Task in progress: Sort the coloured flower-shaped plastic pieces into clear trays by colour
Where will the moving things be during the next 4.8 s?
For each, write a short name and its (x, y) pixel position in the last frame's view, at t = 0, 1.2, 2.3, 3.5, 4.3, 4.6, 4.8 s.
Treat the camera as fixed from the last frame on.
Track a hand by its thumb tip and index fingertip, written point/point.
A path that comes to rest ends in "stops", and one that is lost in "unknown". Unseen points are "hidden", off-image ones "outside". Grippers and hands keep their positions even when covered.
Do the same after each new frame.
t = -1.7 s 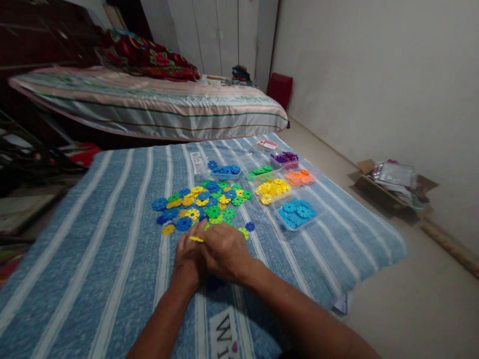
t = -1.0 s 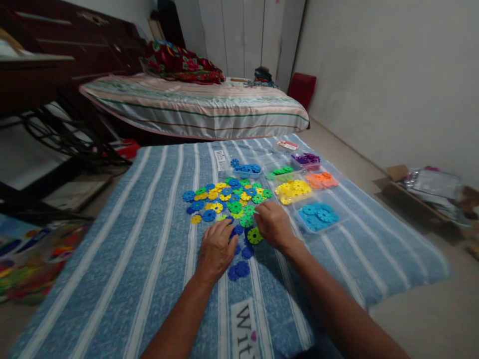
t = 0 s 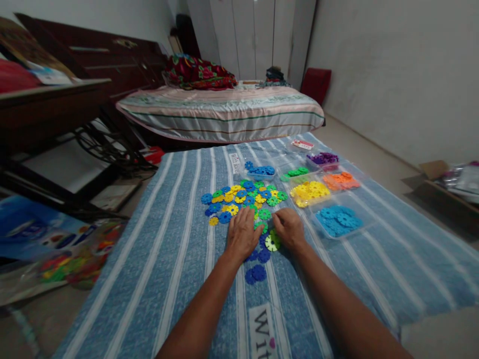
green flower piece: (261, 227) (261, 227) (291, 170) hidden hidden hidden hidden
left hand: (259, 225)/(255, 211) (242, 230)/(246, 224) (232, 225)/(235, 227) (237, 229)/(243, 225) (243, 231)/(244, 225) stops
right hand: (274, 214)/(272, 221) (266, 223)/(266, 224) (282, 171)/(282, 172) (260, 243)/(262, 239) (277, 185)/(274, 183) (243, 253)/(243, 249) (252, 248)/(253, 247)

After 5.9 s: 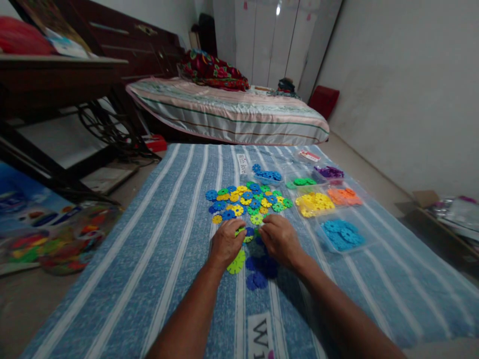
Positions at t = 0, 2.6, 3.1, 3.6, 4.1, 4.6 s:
right hand: (261, 228)/(260, 235) (276, 211)/(273, 216) (275, 212)/(272, 216) (273, 214)/(271, 217) (264, 224)/(267, 221) (278, 203)/(275, 208)

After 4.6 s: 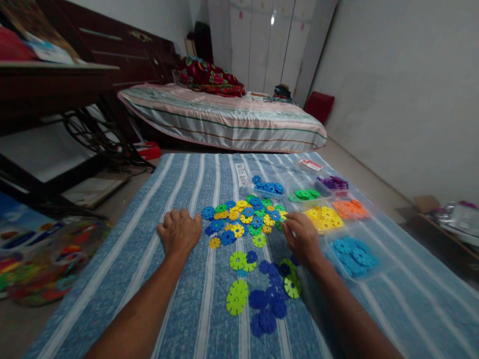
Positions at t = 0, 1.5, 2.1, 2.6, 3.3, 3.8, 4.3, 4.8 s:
right hand: (285, 222)/(281, 227) (280, 228)/(279, 234) (268, 216)/(269, 211) (249, 247)/(251, 234) (325, 207)/(331, 209) unknown

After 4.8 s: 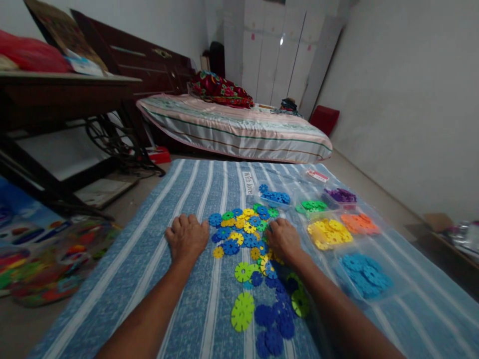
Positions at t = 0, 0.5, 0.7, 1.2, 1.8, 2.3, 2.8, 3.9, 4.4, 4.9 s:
blue flower piece: hidden hidden hidden hidden (225, 281) (225, 281) (225, 281) (232, 357) outside outside
left hand: (204, 222)/(193, 223) (203, 223)/(193, 224) (203, 223)/(194, 223) (203, 223)/(193, 223) (203, 223)/(193, 224) (203, 223)/(194, 224) (203, 223)/(193, 223) (205, 222)/(195, 222) (208, 226)/(196, 223) (236, 240)/(226, 228)
right hand: (266, 230)/(268, 229) (237, 235)/(241, 227) (233, 264)/(235, 250) (212, 239)/(215, 230) (238, 222)/(244, 216) (250, 228)/(255, 222) (241, 230)/(247, 227) (237, 327)/(231, 310) (292, 306)/(287, 289) (260, 304)/(259, 287)

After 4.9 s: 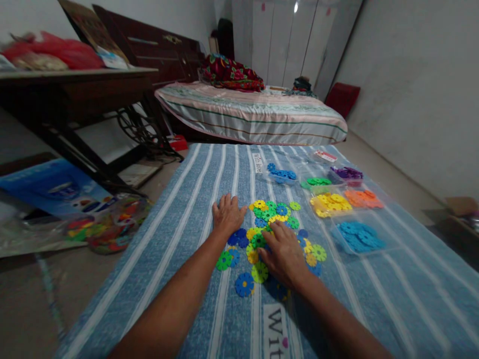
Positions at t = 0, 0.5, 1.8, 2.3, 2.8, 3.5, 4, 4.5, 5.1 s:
green flower piece: hidden hidden hidden hidden hidden (295, 223) (320, 178) hidden hidden
right hand: (262, 249)/(262, 239) (265, 238)/(263, 243) (303, 278)/(298, 278) (313, 191)/(310, 191) (271, 260)/(269, 246) (293, 225)/(295, 224) (314, 182)/(315, 180) (281, 235)/(278, 231) (273, 232)/(276, 228)

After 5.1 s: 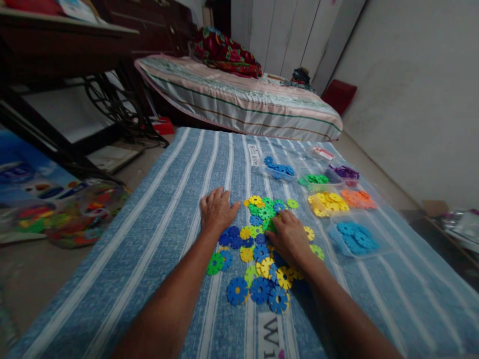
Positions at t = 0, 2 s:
right hand: (269, 232)/(271, 227) (247, 293)/(247, 301)

